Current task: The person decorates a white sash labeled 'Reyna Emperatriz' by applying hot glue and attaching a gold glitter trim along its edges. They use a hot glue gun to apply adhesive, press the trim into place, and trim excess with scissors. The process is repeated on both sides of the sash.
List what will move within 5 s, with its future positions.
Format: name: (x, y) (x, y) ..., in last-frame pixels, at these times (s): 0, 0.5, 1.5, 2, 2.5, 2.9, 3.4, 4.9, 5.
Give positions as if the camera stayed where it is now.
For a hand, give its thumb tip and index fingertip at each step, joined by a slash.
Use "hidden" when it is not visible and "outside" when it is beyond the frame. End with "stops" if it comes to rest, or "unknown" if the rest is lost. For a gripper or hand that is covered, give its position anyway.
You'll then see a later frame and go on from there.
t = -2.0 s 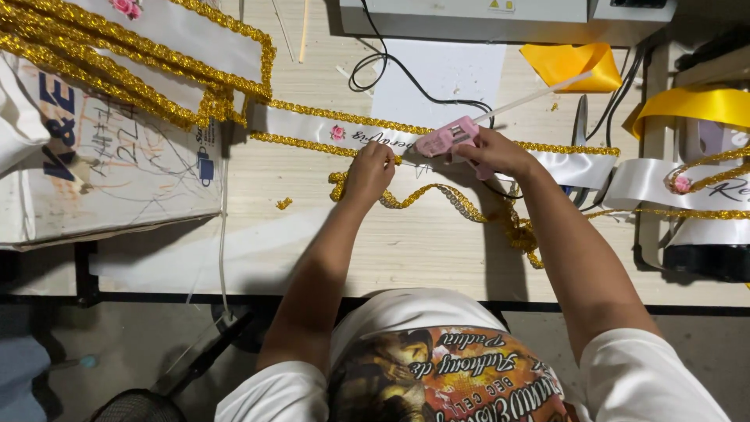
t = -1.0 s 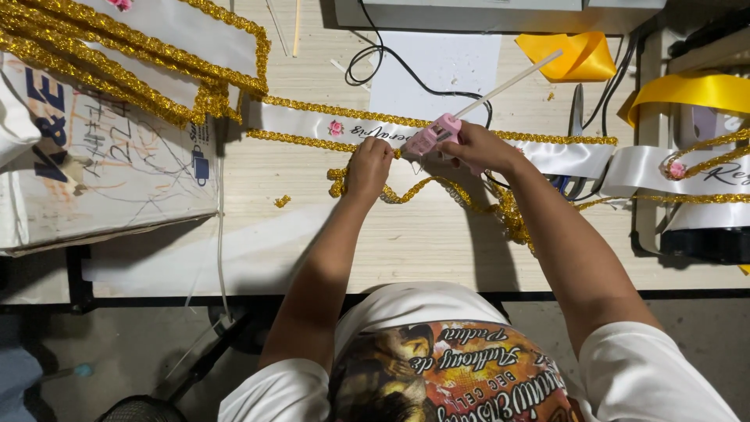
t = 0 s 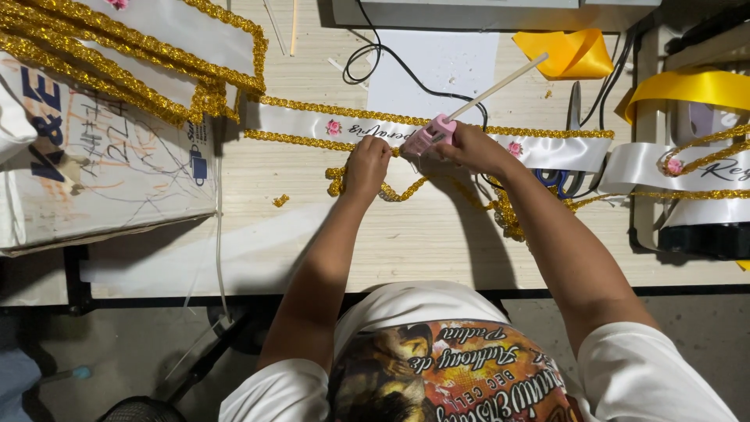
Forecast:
pink hot glue gun: (434, 134) (442, 135) (481, 142) (496, 146) (504, 147) (509, 155) (559, 56) (506, 48) (506, 48)
gold glitter trim strand: (436, 178) (437, 178) (442, 180) (444, 181) (444, 182) (443, 181) (446, 179) (422, 205) (419, 203)
left hand: (390, 152)/(385, 150) (389, 152)/(386, 151) (391, 154)/(387, 151) (391, 154)/(387, 151) (391, 155)/(387, 152) (390, 155)/(387, 151) (395, 167)/(390, 152) (349, 181)/(332, 157) (340, 182)/(335, 165)
right hand: (438, 149)/(439, 140) (447, 150)/(446, 144) (483, 156)/(482, 151) (498, 158)/(495, 146) (506, 162)/(503, 151) (512, 176)/(519, 177) (547, 78)/(552, 60) (434, 195)/(428, 193) (428, 196)/(423, 192)

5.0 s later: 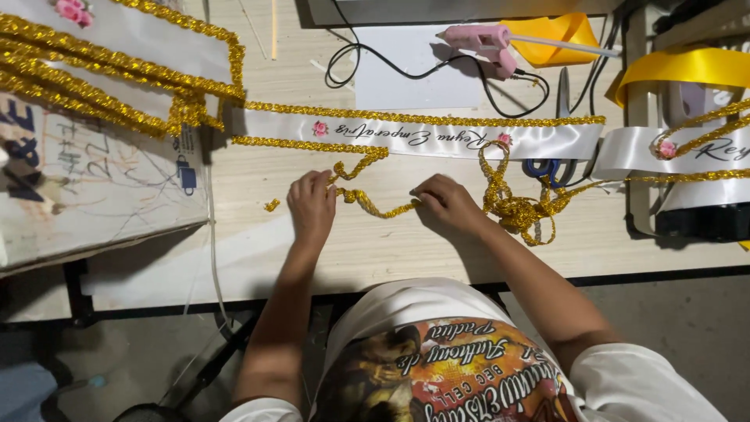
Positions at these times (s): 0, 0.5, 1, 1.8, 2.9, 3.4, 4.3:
gold glitter trim strand: (414, 204) (400, 189) (414, 186) (444, 189) (456, 178) stops
left hand: (334, 188)/(328, 171) (395, 204)/(396, 189) (383, 167)/(393, 150) stops
right hand: (422, 196)/(417, 192) (398, 166)/(394, 181) (411, 173)/(412, 175) (450, 172)/(452, 170) (463, 161)/(470, 164) (467, 162)/(470, 157) (468, 163)/(473, 158)

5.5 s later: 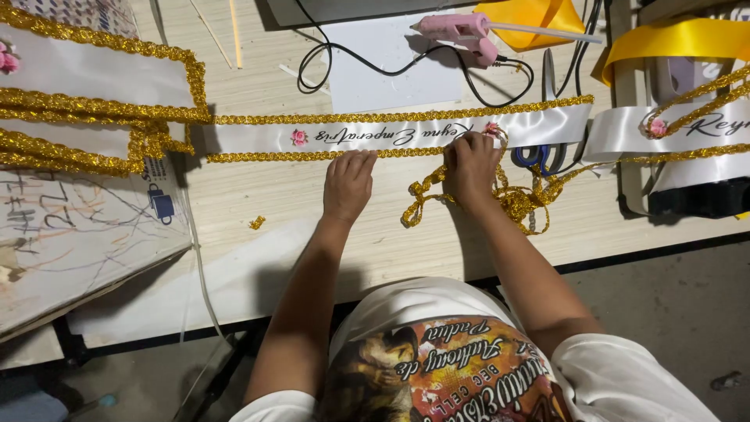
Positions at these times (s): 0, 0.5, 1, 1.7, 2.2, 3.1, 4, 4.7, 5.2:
gold glitter trim strand: (442, 172) (431, 174) (449, 164) (475, 162) (479, 160) (483, 160) (483, 163) (481, 163) (487, 165)
right hand: (448, 154)/(453, 149) (459, 144)/(465, 136) (398, 178)/(389, 153) (433, 183)/(427, 156) (441, 173)/(440, 154) (442, 174)/(440, 153) (441, 173)/(438, 151) (387, 177)/(386, 158) (428, 173)/(430, 157)

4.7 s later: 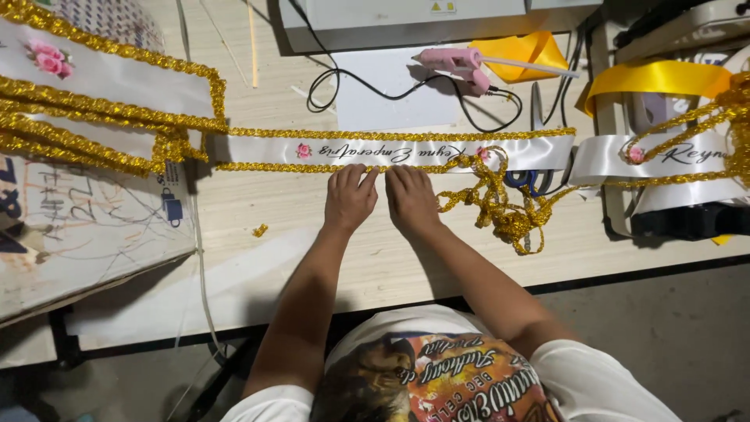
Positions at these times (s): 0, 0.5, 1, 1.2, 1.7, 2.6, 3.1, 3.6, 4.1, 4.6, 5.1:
white Reyna Emperatriz sash: (393, 152) (393, 152) (393, 152) (393, 152) (393, 152) (393, 152) (393, 152) (393, 152) (404, 153) (350, 149) (345, 152)
left hand: (372, 184)/(375, 168) (371, 184)/(374, 169) (370, 185)/(375, 169) (370, 182)/(375, 169) (350, 182)/(353, 170) (400, 193)/(400, 169) (403, 195)/(402, 171) (311, 156)/(302, 148) (251, 155)/(241, 150) (177, 143)/(164, 143) (356, 186)/(342, 165)
right hand: (390, 187)/(390, 169) (428, 186)/(431, 171) (430, 190)/(428, 168) (435, 187)/(429, 167) (428, 189)/(426, 170) (425, 192)/(424, 173) (430, 193)/(431, 175) (439, 190)/(437, 170) (452, 179)/(453, 172) (450, 166)/(451, 160) (406, 168)/(409, 159)

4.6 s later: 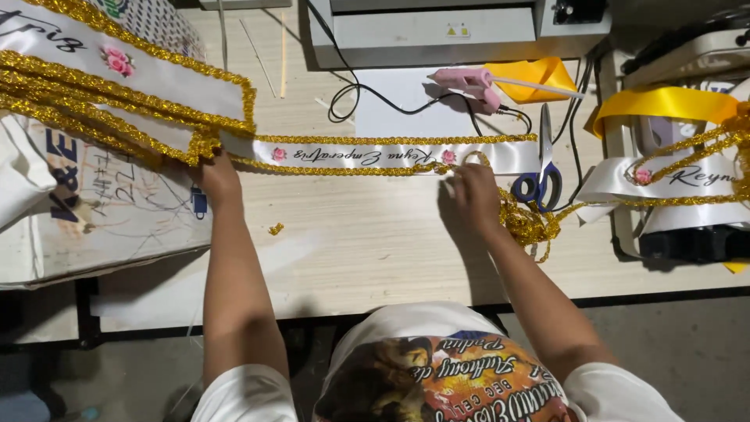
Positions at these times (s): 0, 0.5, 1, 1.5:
gold glitter trim strand: (498, 197) (481, 189) (473, 192) (500, 185)
left hand: (215, 144)/(203, 144) (373, 190)/(361, 170) (401, 188)/(400, 170) (399, 187)/(400, 170)
right hand: (462, 174)/(463, 169) (421, 176)/(423, 168) (440, 169)/(439, 172) (564, 185)/(559, 186)

